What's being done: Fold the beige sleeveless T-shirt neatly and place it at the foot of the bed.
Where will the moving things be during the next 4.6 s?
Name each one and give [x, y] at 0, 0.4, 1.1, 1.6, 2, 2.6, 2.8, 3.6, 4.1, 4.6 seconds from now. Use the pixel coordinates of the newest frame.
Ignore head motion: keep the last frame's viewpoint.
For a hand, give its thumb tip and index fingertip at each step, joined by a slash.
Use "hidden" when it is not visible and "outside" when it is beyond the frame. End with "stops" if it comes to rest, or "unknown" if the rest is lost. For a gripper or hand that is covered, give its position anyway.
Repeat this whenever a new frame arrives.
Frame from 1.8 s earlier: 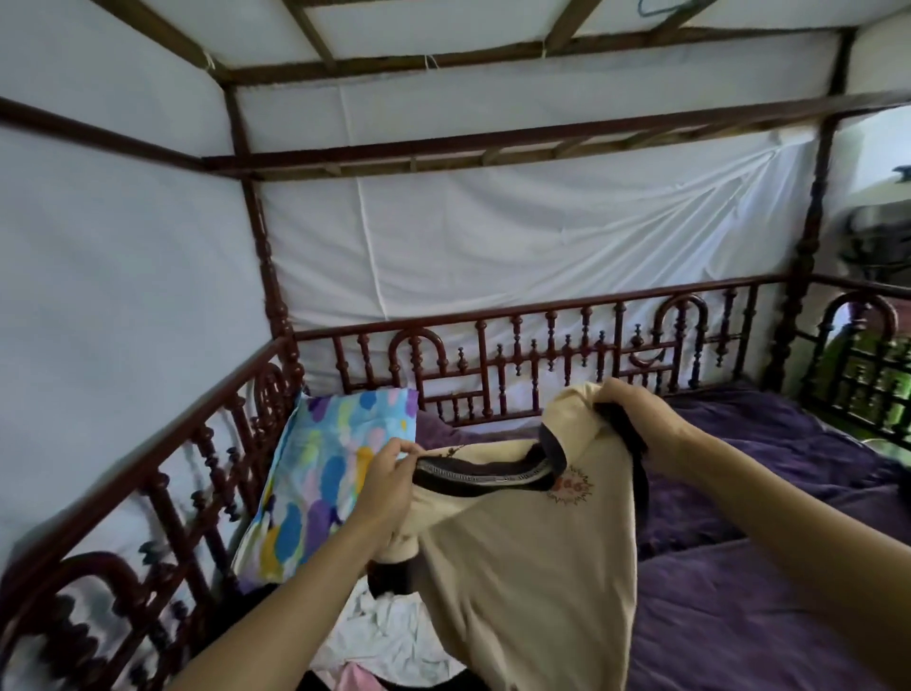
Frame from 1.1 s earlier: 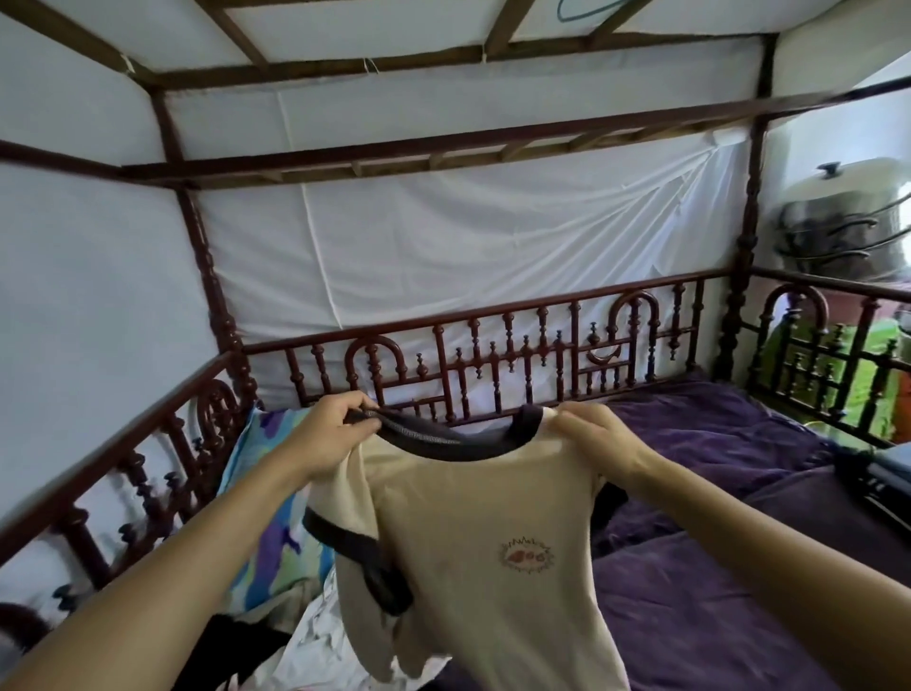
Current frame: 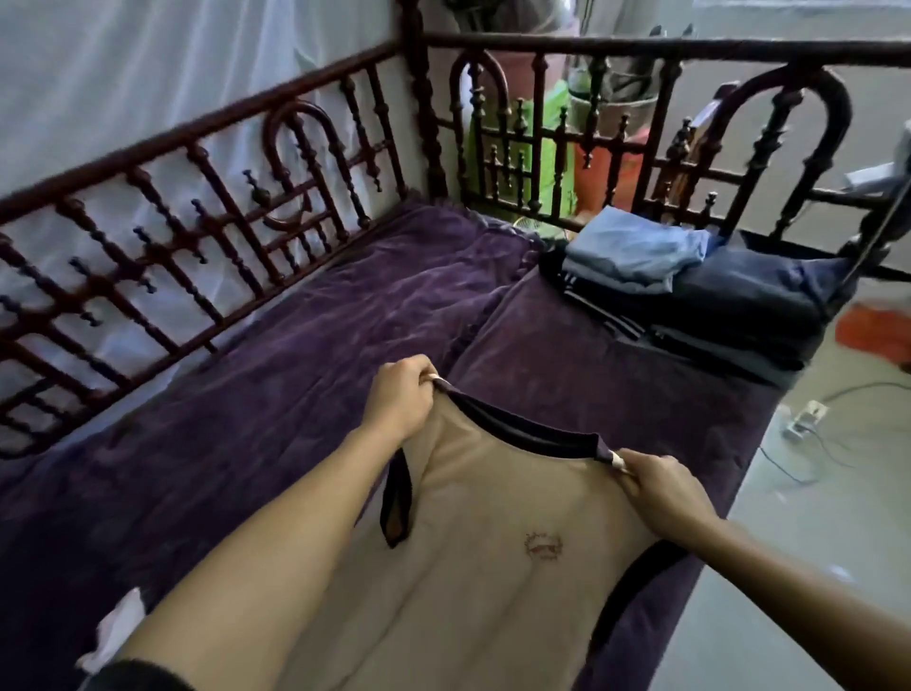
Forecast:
beige sleeveless T-shirt with dark trim: [477, 570] [560, 507] [520, 549] [491, 521] [496, 525] [519, 535] [544, 573] [479, 520] [484, 518] [487, 522]
left hand: [420, 378]/[434, 381] [551, 355]/[551, 351] [377, 588]/[344, 583] [310, 543]/[307, 541] [435, 667]/[399, 689] outside outside [324, 588]/[319, 602] [490, 564]/[455, 545] [496, 574]/[469, 550]
right hand: [613, 462]/[626, 484] [675, 425]/[680, 441] [508, 482]/[494, 473] [457, 382]/[457, 385] [524, 532]/[517, 525] [640, 570]/[627, 570] [687, 599]/[678, 613] [474, 431]/[468, 427] [554, 422]/[543, 410] [550, 416]/[559, 410]

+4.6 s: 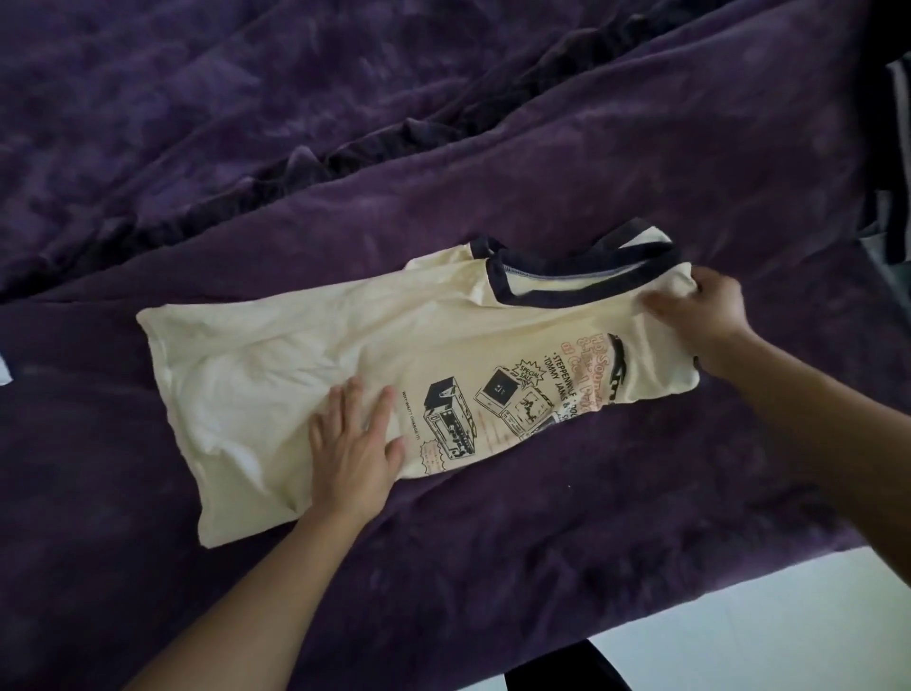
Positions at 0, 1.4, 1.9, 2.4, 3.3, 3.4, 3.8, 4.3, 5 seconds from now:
beige sleeveless T-shirt with dark trim: [427, 378] [142, 457] [192, 429] [176, 552] hidden hidden hidden outside hidden
left hand: [399, 443]/[384, 391] [161, 556]/[153, 528] [254, 516]/[230, 439] [217, 569]/[256, 494] unknown
right hand: [639, 294]/[659, 291] [144, 475]/[170, 395] [349, 506]/[322, 417] [378, 526]/[330, 468] unknown

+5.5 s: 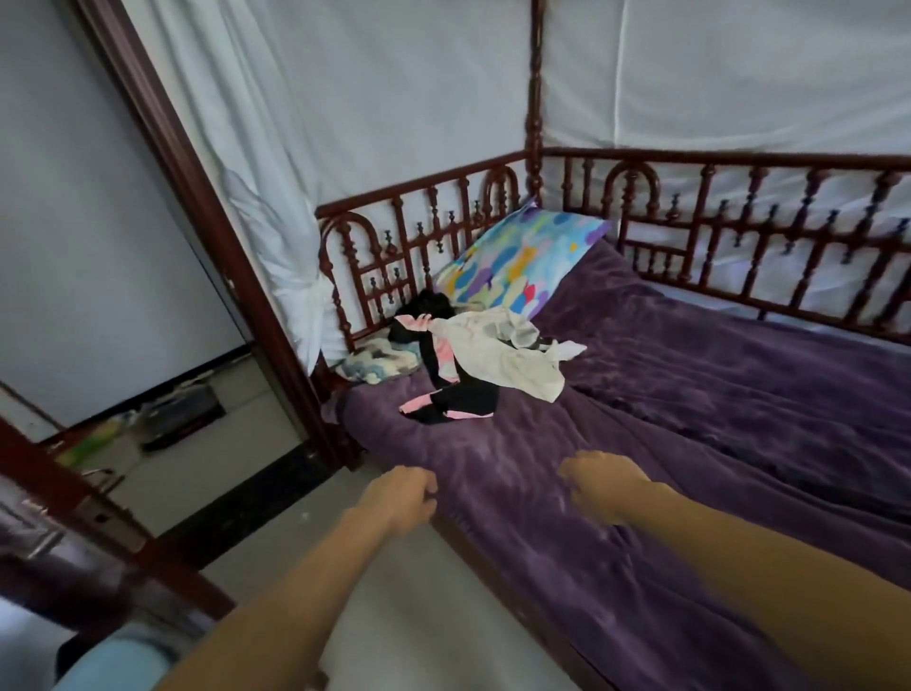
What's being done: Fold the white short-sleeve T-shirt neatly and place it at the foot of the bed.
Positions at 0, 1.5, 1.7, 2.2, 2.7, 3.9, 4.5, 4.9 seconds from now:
white short-sleeve T-shirt with letter print: [501, 350] [492, 345] [491, 338] [489, 346] [474, 272] [413, 219] [416, 221] [430, 237]
left hand: [435, 499]/[436, 489] [450, 372]/[452, 377] [490, 365]/[497, 363] [479, 364]/[492, 360] [453, 246]/[473, 249] [434, 170]/[425, 175] [432, 182]/[447, 174] [479, 178]/[487, 178]
right hand: [572, 483]/[557, 470] [511, 394]/[512, 392] [480, 420]/[483, 409] [488, 413]/[496, 417] [540, 259]/[545, 254] [492, 216]/[492, 211] [481, 209]/[472, 199] [469, 252]/[471, 239]

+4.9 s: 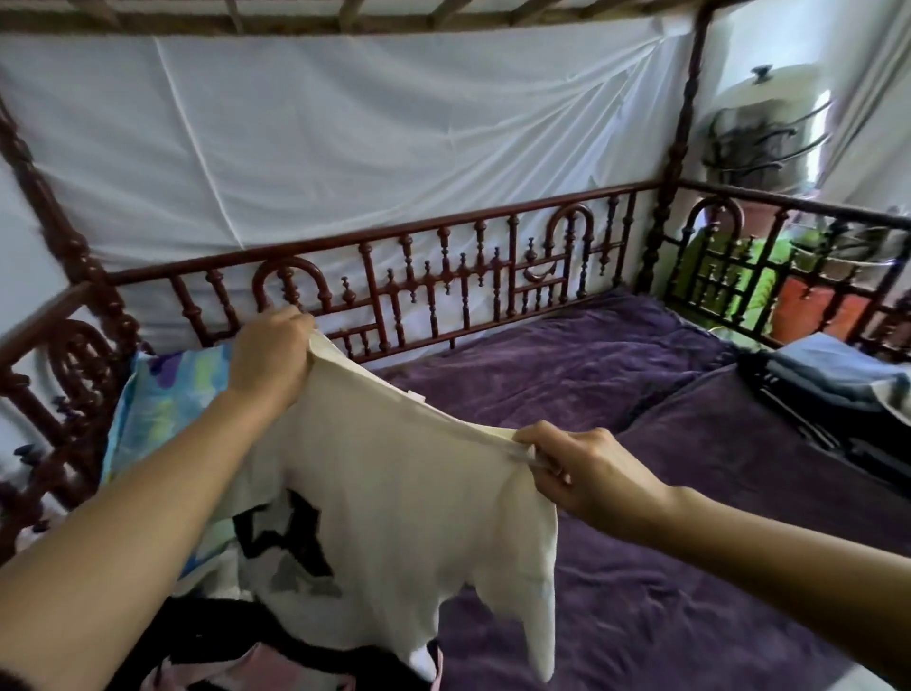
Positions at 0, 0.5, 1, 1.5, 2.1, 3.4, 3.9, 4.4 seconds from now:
white short-sleeve T-shirt with letter print: [391, 513] [637, 521] [753, 509] [730, 512] [710, 488] [737, 526] [718, 523] [709, 469]
left hand: [292, 346]/[301, 339] [579, 382]/[581, 383] [744, 402]/[751, 405] [629, 458]/[621, 458] [571, 472]/[573, 474] [670, 648]/[636, 646] [722, 673]/[704, 645] [604, 494]/[602, 497]
right hand: [536, 471]/[519, 449] [779, 504]/[755, 485] [899, 506]/[877, 493] [771, 472]/[758, 465] [688, 401]/[688, 406] outside [896, 566]/[873, 559] [716, 399]/[703, 405]

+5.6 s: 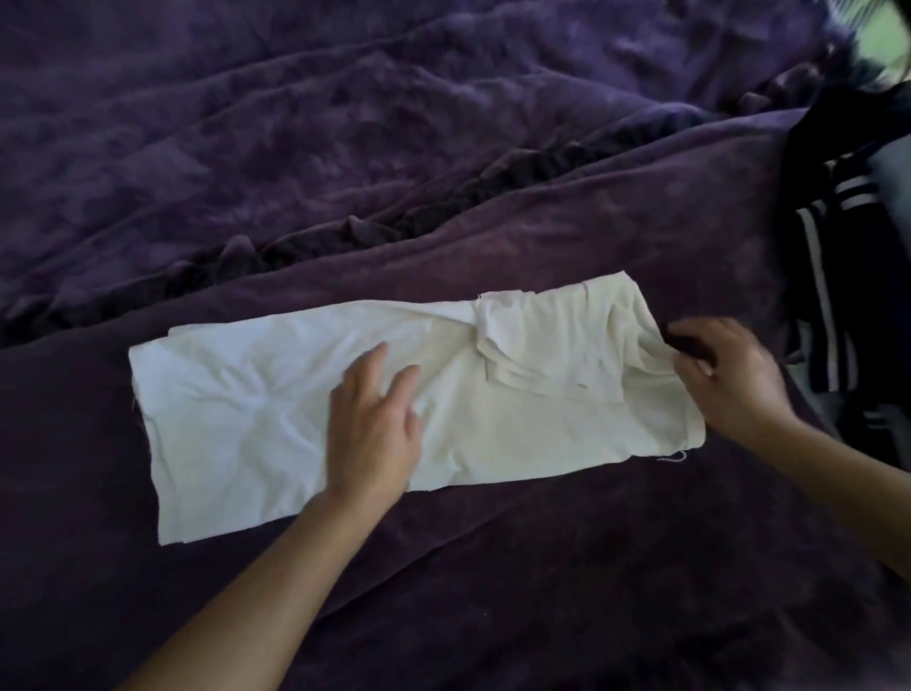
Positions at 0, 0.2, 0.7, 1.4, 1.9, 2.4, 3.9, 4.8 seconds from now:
white short-sleeve T-shirt with letter print: [427, 399] [417, 402] [342, 412] [336, 405] [193, 443] [238, 403] outside outside
left hand: [399, 414]/[408, 374] [503, 391]/[527, 345] [287, 438]/[292, 411] [358, 476]/[352, 432] [97, 590]/[89, 544] [238, 505]/[224, 416] outside outside/[888, 507]
right hand: [673, 361]/[667, 331] [618, 352]/[646, 326] [403, 360]/[411, 315] [445, 359]/[470, 339] [183, 454]/[175, 391] [309, 464]/[277, 418] outside outside

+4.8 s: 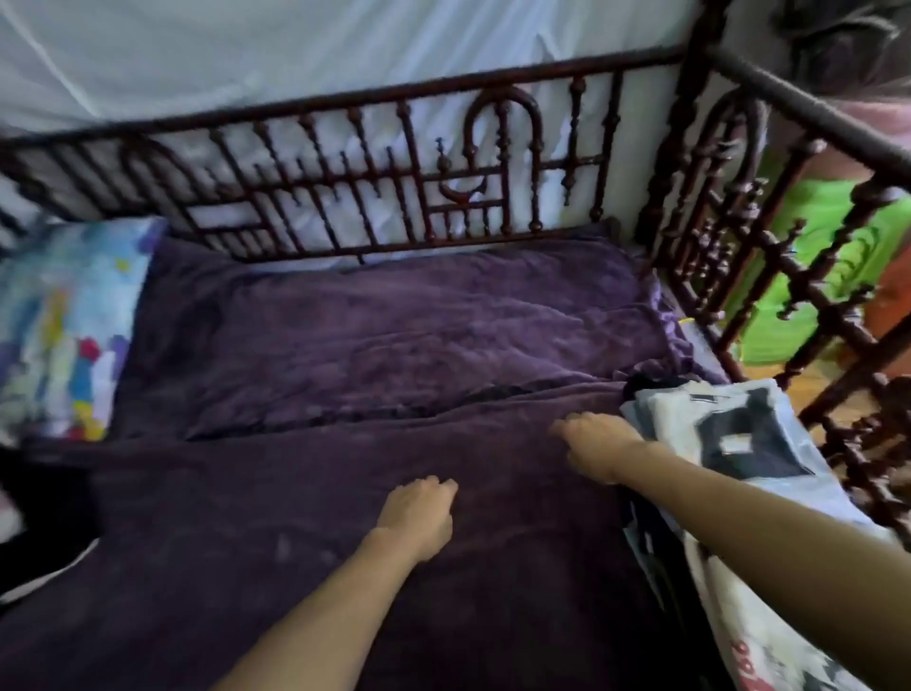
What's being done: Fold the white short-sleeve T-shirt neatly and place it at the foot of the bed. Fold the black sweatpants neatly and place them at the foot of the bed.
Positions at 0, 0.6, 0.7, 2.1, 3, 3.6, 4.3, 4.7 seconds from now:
black sweatpants with pink stripes: [40, 524] [40, 524] [40, 524] [7, 507] outside [34, 558] outside outside
left hand: [442, 502]/[450, 489] outside outside outside outside outside outside outside
right hand: [569, 449]/[553, 432] [9, 628]/[0, 605] outside outside outside outside outside outside

